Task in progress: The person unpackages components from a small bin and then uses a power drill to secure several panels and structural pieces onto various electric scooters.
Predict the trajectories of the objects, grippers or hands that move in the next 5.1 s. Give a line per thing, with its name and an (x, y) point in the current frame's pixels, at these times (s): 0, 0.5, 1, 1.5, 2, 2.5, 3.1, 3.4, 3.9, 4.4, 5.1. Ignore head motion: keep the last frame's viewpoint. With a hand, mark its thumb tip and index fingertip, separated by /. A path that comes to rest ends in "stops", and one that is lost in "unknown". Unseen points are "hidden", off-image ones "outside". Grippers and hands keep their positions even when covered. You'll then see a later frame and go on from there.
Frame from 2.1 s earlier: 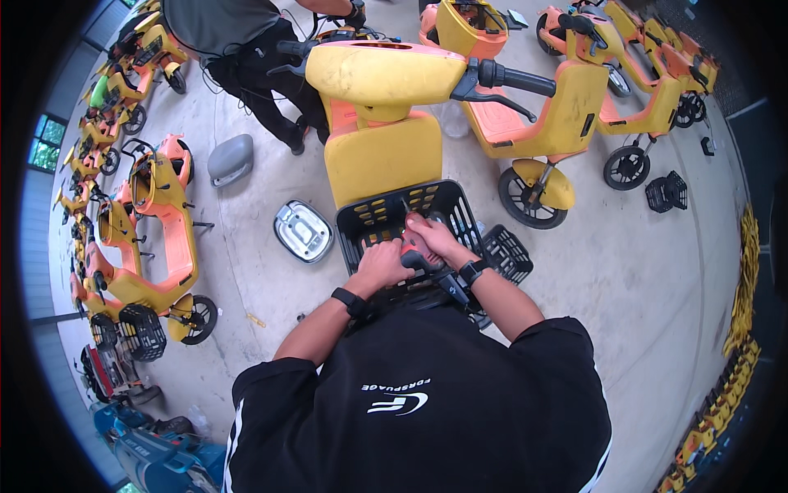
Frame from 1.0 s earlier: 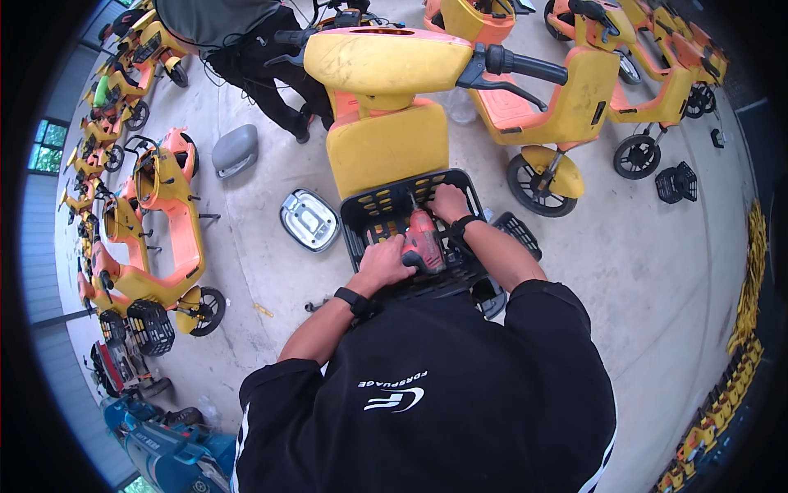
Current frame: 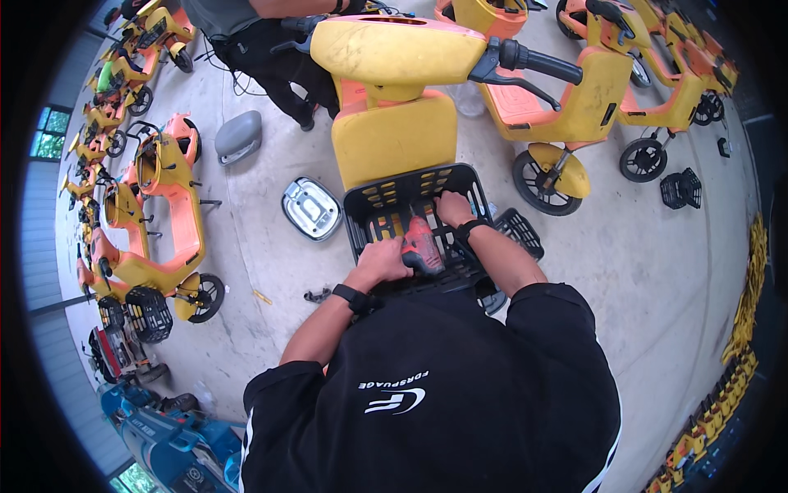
right hand: (434, 197)/(444, 204) (451, 198)/(440, 215) (409, 223)/(418, 229) (411, 227)/(421, 236) (404, 224)/(418, 234) (411, 222)/(423, 235) (408, 222)/(421, 235) (408, 221)/(420, 232) (404, 203)/(418, 202) (409, 210)/(418, 209) (449, 202)/(435, 199)

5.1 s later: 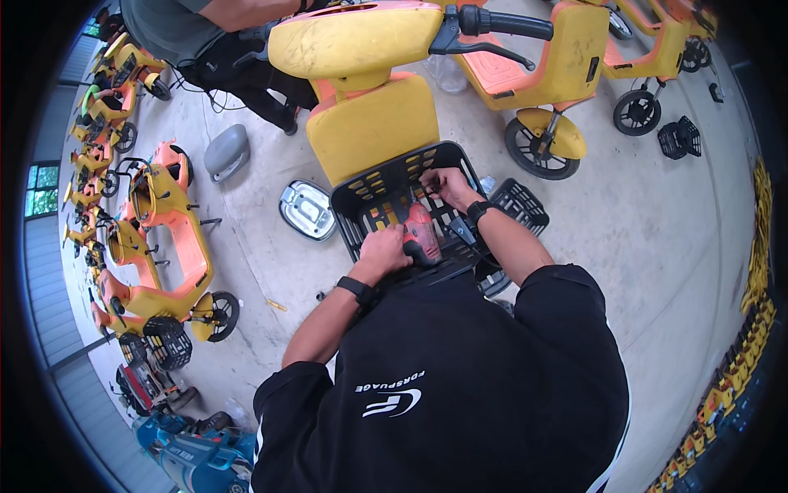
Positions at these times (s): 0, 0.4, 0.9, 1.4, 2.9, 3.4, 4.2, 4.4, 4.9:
red and black cordless drill: (420, 235) (420, 236) (419, 234) (423, 232) (421, 234) (420, 234) (417, 245) (411, 268) (320, 352)
black plastic scooter basket: (408, 210) (408, 210) (408, 210) (408, 210) (408, 210) (408, 210) (410, 227) (413, 234) (411, 285)
left hand: (410, 260)/(401, 236) (413, 260)/(399, 238) (412, 259)/(398, 236) (418, 257)/(403, 237) (416, 259)/(403, 242) (413, 259)/(402, 236) (408, 269)/(398, 246) (404, 295)/(393, 271) (332, 356)/(330, 351)
right hand: (440, 182)/(425, 181) (408, 202)/(426, 209) (411, 204)/(427, 209) (408, 199)/(422, 208) (401, 189)/(419, 186) (402, 190)/(417, 187) (469, 224)/(478, 228) (472, 234)/(482, 239) (454, 296)/(464, 301)

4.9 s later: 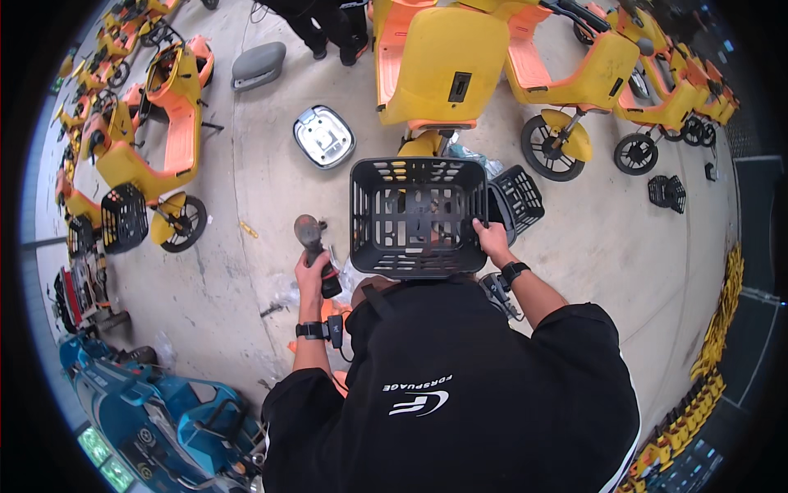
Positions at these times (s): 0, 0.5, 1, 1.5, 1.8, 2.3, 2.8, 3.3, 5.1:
red and black cordless drill: (313, 246) (334, 366) (413, 423) (413, 407) (403, 393) (390, 394) (398, 331) (452, 216) (549, 365)
black plastic scooter basket: (419, 217) (410, 246) (379, 275) stops
left hand: (327, 252)/(324, 250) (338, 360)/(339, 366) (421, 421)/(420, 426) (415, 408)/(413, 411) (408, 398)/(401, 402) (404, 403)/(397, 409) (402, 342)/(393, 344) (463, 229)/(449, 224) (562, 365)/(551, 372)
right hand: (474, 222)/(478, 234) (461, 253)/(464, 267) (440, 303)/(452, 294) (499, 301)/(494, 302) (508, 268)/(501, 270) (492, 285)/(484, 286) (514, 257)/(508, 259) (575, 274)/(570, 274) (549, 210)/(548, 215)

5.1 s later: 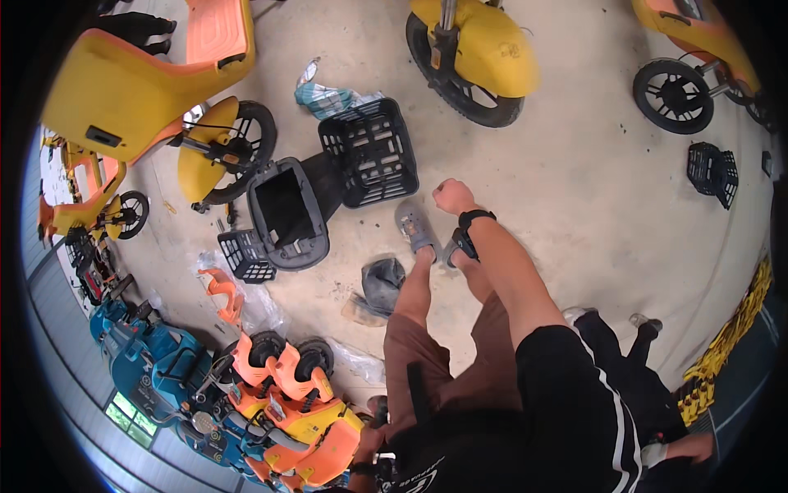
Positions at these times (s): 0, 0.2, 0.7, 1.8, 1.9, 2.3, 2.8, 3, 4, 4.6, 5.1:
red and black cordless drill: (377, 413) (374, 413) (344, 401) (367, 328) (353, 331) (354, 329) (366, 288) (362, 256) hidden hidden hidden
black plastic scooter basket: (368, 153) (368, 152) (459, 197) (597, 210) (597, 210) (597, 210) (597, 210) (597, 210) hidden hidden hidden
left hand: (388, 423)/(380, 420) (391, 416)/(389, 415) (359, 411)/(353, 408) (385, 346)/(381, 337) (376, 348)/(377, 343) (370, 343)/(369, 343) (381, 302)/(373, 291) (372, 298)/(355, 265) unknown
right hand: (439, 186)/(442, 191) (411, 184)/(421, 185) (487, 225)/(497, 232) (386, 182)/(389, 167) (372, 169)/(371, 155) (371, 170)/(373, 162) (318, 259)/(332, 254) (400, 212)/(397, 200) unknown

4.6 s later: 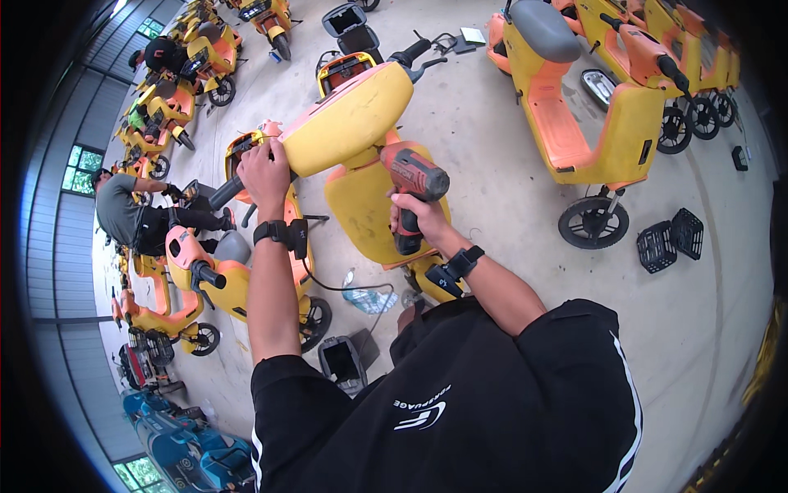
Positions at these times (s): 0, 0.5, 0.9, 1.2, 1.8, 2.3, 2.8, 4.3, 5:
red and black cordless drill: (414, 180) (413, 177) (413, 177) (419, 164) (417, 165) (419, 159) (424, 156) (421, 154) (415, 157)
right hand: (396, 198)/(395, 198) (399, 193)/(392, 194) (399, 191)/(394, 192) (406, 179)/(397, 187) (405, 182)/(399, 185) (409, 178)/(402, 182) (414, 167)/(403, 180) (409, 166)/(401, 181) (396, 165)/(389, 181)

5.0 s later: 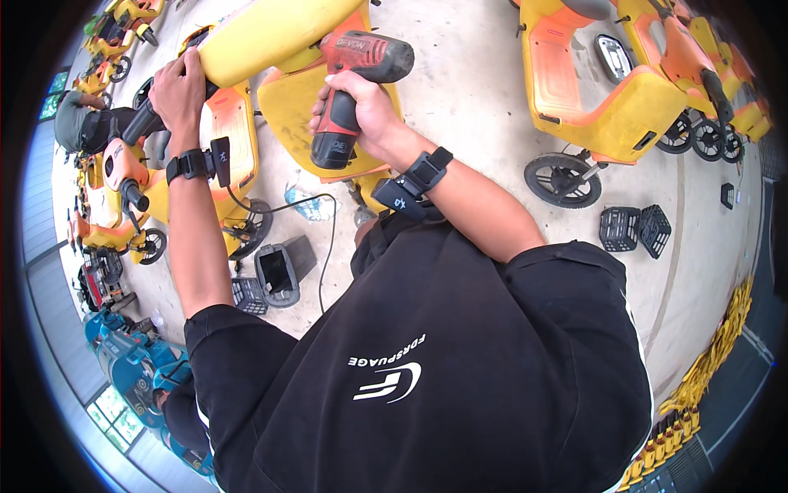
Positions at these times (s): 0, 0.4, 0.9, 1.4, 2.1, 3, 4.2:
red and black cordless drill: (363, 68) (386, 56) (403, 76) (379, 176) (377, 204) (375, 206) (371, 209)
left hand: (195, 50)/(190, 56) (188, 87)/(186, 86) (317, 57)/(331, 48) (320, 164)/(339, 169) (377, 201)/(375, 209) (377, 208)/(373, 211) (373, 210)/(362, 207)
right hand: (336, 76)/(325, 94) (369, 70)/(355, 88) (396, 102)/(382, 111) (396, 196)/(390, 167) (397, 217)/(392, 190) (397, 223)/(392, 195) (388, 227)/(385, 203)

